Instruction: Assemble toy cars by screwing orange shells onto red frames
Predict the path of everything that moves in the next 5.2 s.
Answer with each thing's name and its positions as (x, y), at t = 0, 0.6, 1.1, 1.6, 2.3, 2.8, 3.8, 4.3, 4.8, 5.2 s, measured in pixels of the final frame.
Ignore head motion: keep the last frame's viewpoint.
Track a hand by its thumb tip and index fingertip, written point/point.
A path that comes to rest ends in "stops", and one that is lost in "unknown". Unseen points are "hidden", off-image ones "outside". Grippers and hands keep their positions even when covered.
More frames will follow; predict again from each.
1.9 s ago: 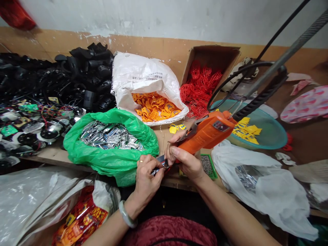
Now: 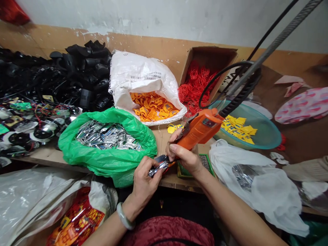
orange electric screwdriver: (198, 131) (243, 136) (253, 149) (242, 147) (241, 146) (237, 131) (198, 133) (197, 134) (189, 137) (179, 138)
left hand: (160, 167)/(159, 170) (160, 166)/(159, 169) (157, 168)/(157, 166) (160, 166)/(154, 159) (161, 169)/(159, 161) (161, 169)/(156, 157) (161, 169)/(158, 159) stops
right hand: (171, 145)/(172, 141) (205, 142)/(205, 137) (218, 151)/(220, 147) (212, 149)/(213, 145) (211, 149)/(212, 145) (200, 140)/(199, 137) (170, 145)/(170, 143) (168, 146)/(168, 143) (160, 152)/(162, 148) (157, 150)/(158, 146)

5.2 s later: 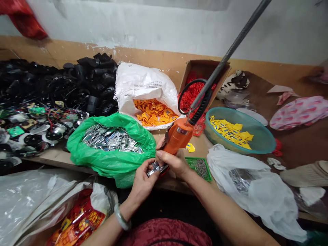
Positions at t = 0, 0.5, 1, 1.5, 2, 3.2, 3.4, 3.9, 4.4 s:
orange electric screwdriver: (176, 139) (211, 129) (221, 105) stops
orange and red toy car: (156, 168) (161, 163) (157, 168) (161, 167) stops
yellow and blue roof piece: (179, 143) (179, 143) (179, 143) (178, 142) (169, 163) (173, 171) stops
left hand: (162, 170)/(158, 160) (153, 163)/(157, 157) (148, 172)/(149, 163) (155, 178)/(160, 161) (163, 179)/(158, 158) (171, 177)/(163, 168) stops
right hand: (157, 151)/(158, 148) (190, 133)/(192, 129) (199, 140)/(198, 135) (178, 142)/(176, 137) (170, 165)/(168, 161) (175, 175)/(172, 167) stops

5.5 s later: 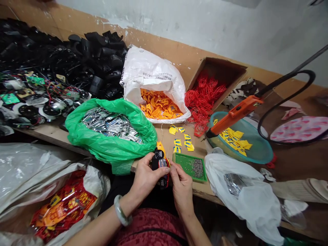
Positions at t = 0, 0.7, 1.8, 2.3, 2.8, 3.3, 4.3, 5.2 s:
orange and red toy car: (161, 165) (159, 166) (156, 166) (157, 166) (157, 175) (158, 174) (159, 176) (162, 172)
yellow and blue roof piece: (169, 163) (166, 163) (160, 171) (160, 171) (158, 174) (160, 175) (161, 176) (164, 174)
left hand: (170, 168)/(163, 161) (168, 168)/(161, 161) (164, 170)/(157, 160) (165, 174)/(158, 161) (161, 174)/(159, 168) (165, 175)/(161, 166) (164, 175)/(161, 166) (168, 174)/(164, 166)
right hand: (171, 166)/(166, 159) (169, 166)/(164, 162) (161, 178)/(160, 168) (162, 179)/(161, 168) (166, 180)/(163, 173) (158, 187)/(161, 169) (163, 180)/(162, 170) (160, 179)/(163, 172)

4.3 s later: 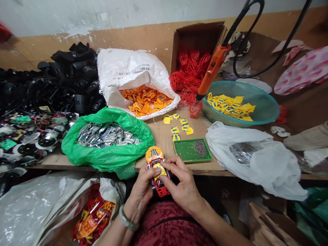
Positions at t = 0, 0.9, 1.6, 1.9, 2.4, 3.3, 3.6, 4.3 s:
orange and red toy car: (158, 171) (160, 166) stops
yellow and blue roof piece: (159, 170) (163, 168) (164, 167) (164, 166) (166, 163) (162, 167) stops
left hand: (162, 169)/(160, 160) (165, 166)/(162, 159) (163, 163)/(160, 157) (159, 162)/(159, 155) (153, 158)/(156, 155) (154, 158)/(156, 155) (161, 163)/(158, 158) (167, 167)/(159, 159)
right hand: (162, 174)/(158, 165) (160, 173)/(160, 166) (164, 172)/(161, 161) (165, 172)/(161, 160) (167, 169)/(165, 158) (164, 173)/(161, 164) stops

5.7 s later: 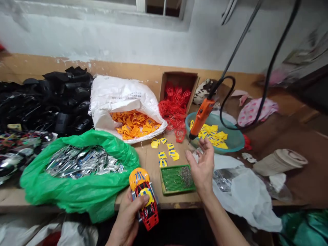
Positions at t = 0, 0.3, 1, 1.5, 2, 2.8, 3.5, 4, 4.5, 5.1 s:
orange electric screwdriver: (201, 118) (197, 120) (204, 147) (202, 147) (201, 147) (208, 142) (186, 142) (183, 144) (181, 148) (195, 156)
orange and red toy car: (144, 197) (149, 190) (154, 184) (155, 184) (155, 184) (155, 184) (154, 184) (154, 184) (154, 184) (150, 182)
yellow and blue roof piece: (147, 197) (152, 190) (155, 183) (157, 184) (156, 183) (157, 183) (156, 183) (156, 183) (156, 184) (152, 182)
left hand: (150, 193)/(146, 185) (154, 186)/(151, 180) (158, 181)/(155, 175) (160, 181)/(156, 175) (160, 180)/(156, 175) (160, 182)/(156, 175) (160, 181)/(157, 173) (161, 181)/(157, 174) (160, 182)/(156, 174) (155, 180)/(150, 175)
right hand: (186, 150)/(202, 138) (187, 126)/(193, 122) (185, 151)/(187, 148) (184, 151)/(187, 149) (184, 151)/(186, 149) (188, 146)/(189, 143) (168, 152)/(169, 148) (165, 154)/(166, 151) (159, 159)/(163, 155) (175, 162)/(177, 158)

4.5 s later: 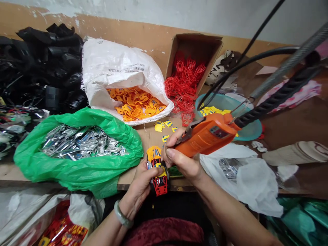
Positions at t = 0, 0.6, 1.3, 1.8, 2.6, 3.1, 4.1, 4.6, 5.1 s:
orange electric screwdriver: (204, 138) (212, 146) (207, 145) (230, 139) (211, 146) (208, 139) (232, 133) (213, 141) (214, 142)
yellow and blue roof piece: (160, 170) (155, 167) stops
left hand: (165, 169)/(161, 160) (160, 167)/(153, 160) (160, 166)/(154, 160) (160, 165)/(154, 159) (160, 165)/(154, 159) (159, 163)/(153, 159) stops
right hand: (169, 148)/(172, 143) (185, 150)/(186, 146) (182, 148)/(184, 145) (189, 146)/(190, 140) (174, 155)/(177, 151) (182, 143)/(183, 139) (192, 141)/(192, 136) (176, 151)/(176, 143) (174, 153)/(175, 145)

